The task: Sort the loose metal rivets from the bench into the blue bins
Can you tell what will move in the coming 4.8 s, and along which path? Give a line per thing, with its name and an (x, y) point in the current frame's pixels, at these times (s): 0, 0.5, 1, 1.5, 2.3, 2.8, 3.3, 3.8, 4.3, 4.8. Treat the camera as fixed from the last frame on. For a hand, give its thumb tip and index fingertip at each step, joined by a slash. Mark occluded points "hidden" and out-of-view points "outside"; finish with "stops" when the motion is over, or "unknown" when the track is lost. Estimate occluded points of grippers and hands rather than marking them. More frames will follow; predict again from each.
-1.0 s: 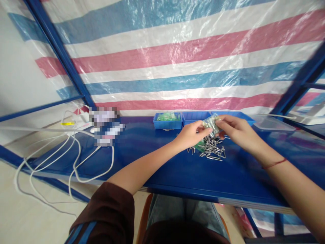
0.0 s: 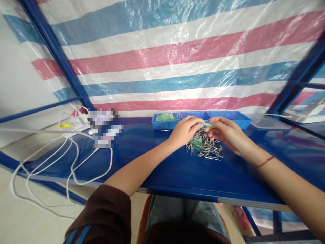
small green plastic bag: (206, 125) (203, 129) (162, 116) hidden hidden hidden hidden hidden hidden hidden
small green plastic bag: (197, 144) (197, 144) (197, 144) (201, 145) (198, 143) (197, 142) (197, 141) (200, 136) (202, 122) (193, 118)
left hand: (201, 125)/(206, 124) (201, 124)/(202, 120) (164, 114)/(162, 113) (187, 121)/(186, 118) (199, 131)/(200, 134) (198, 130)/(200, 133) (198, 130)/(200, 132) (198, 130)/(200, 131) (194, 119)/(198, 122) (197, 120)/(196, 115)
right hand: (210, 120)/(210, 122) (205, 124)/(208, 118) (228, 141)/(230, 143) (197, 149)/(198, 147) (199, 143)/(196, 142) (197, 142)/(195, 140) (196, 141)/(196, 139) (202, 133)/(199, 131) (204, 125)/(203, 125) (213, 118)/(208, 115)

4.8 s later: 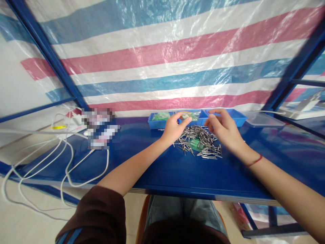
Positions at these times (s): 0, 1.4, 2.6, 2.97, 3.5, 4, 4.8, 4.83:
small green plastic bag: (188, 117) (166, 116) hidden hidden hidden hidden hidden hidden
small green plastic bag: (197, 144) (196, 143) (203, 120) (197, 124) (201, 124) (167, 106) (160, 115) (160, 115)
left hand: (192, 119)/(191, 114) (163, 115)/(164, 114) (197, 119)/(197, 120) (198, 117)/(200, 123) (198, 127)/(205, 122) (167, 108)/(165, 105) (183, 124)/(184, 122) (187, 128)/(188, 126)
right hand: (207, 116)/(203, 113) (190, 146)/(192, 139) (199, 123)/(201, 119) (202, 127)/(196, 125) (205, 120)/(204, 116) (201, 121)/(205, 112) (196, 137)/(194, 130) (196, 135)/(194, 132)

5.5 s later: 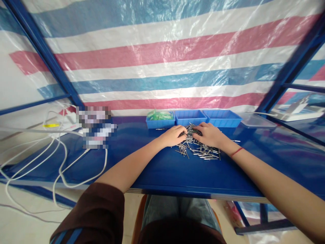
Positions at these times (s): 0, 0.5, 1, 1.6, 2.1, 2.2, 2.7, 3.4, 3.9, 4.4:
small green plastic bag: hidden hidden (189, 128) (188, 124) (191, 123) (191, 125) (198, 124) (155, 100) (162, 115) (163, 113)
left hand: (186, 136)/(188, 135) (185, 136)/(190, 133) (189, 134)/(191, 126) (186, 124)/(184, 125) (186, 113)/(191, 120) (190, 117)/(191, 118) (193, 125)/(195, 126) (151, 103)/(155, 101) (158, 113)/(161, 113) (168, 113)/(168, 109)
right hand: (193, 133)/(193, 130) (190, 136)/(192, 131) (193, 128)/(193, 130) (193, 126)/(193, 125) (198, 124)/(194, 122) (198, 126)/(192, 123) (200, 118)/(198, 118) (196, 122)/(199, 116) (192, 127)/(194, 120) (197, 134)/(196, 126)

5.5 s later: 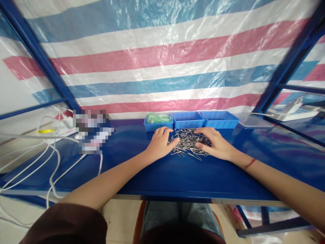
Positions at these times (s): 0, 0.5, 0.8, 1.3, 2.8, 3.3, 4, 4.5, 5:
left hand: (178, 141)/(174, 133) (153, 126)/(156, 122) (153, 125)/(155, 123) (153, 125)/(155, 122) (159, 129)/(163, 125) (162, 134)/(165, 133) (189, 153)/(187, 132) (190, 153)/(183, 130) (183, 138)/(183, 130)
right hand: (197, 143)/(194, 134) (210, 125)/(207, 121) (211, 124)/(207, 122) (213, 122)/(207, 121) (191, 124)/(187, 121) (196, 135)/(192, 136) (183, 142)/(181, 145) (180, 140)/(180, 142) (182, 132)/(181, 134)

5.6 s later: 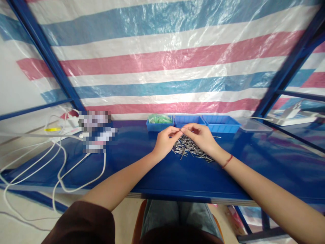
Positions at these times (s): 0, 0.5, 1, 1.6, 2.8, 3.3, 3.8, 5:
metal rivet: (180, 129) (181, 128) (195, 116) hidden hidden hidden hidden hidden
metal rivet: hidden hidden hidden hidden (181, 130) (183, 128) (198, 117) hidden
left hand: (182, 133)/(181, 133) (180, 131)/(179, 128) (173, 134)/(177, 134) (173, 142)/(175, 142) (181, 134)/(180, 134) (180, 133)/(178, 131) (173, 138)/(176, 138) (181, 132)/(180, 133)
right hand: (181, 130)/(182, 131) (183, 130)/(181, 131) (195, 115)/(196, 119) (189, 129)/(187, 131) (184, 131)/(179, 131) (187, 129)/(185, 133) (198, 119)/(197, 121) (182, 130)/(179, 129)

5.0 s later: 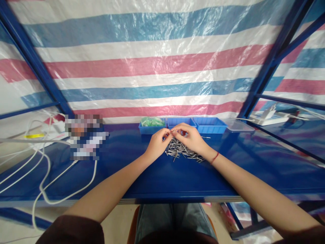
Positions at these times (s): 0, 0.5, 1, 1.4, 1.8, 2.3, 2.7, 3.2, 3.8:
metal rivet: (171, 131) (184, 120) hidden hidden hidden hidden hidden hidden hidden
left hand: (172, 135)/(172, 136) (168, 137)/(170, 136) (172, 145)/(174, 143) (177, 147)/(176, 146) (173, 144)/(176, 145) (166, 143)/(174, 133) (168, 143)/(175, 134) (173, 141)/(174, 137) (174, 138)/(172, 139)
right hand: (173, 132)/(171, 132) (185, 120)/(185, 122) (177, 135)/(176, 138) (176, 140)/(175, 145) (182, 144)/(174, 145) (177, 143)/(171, 147) (176, 144)/(172, 148) (175, 135)/(173, 136) (173, 135)/(170, 135)

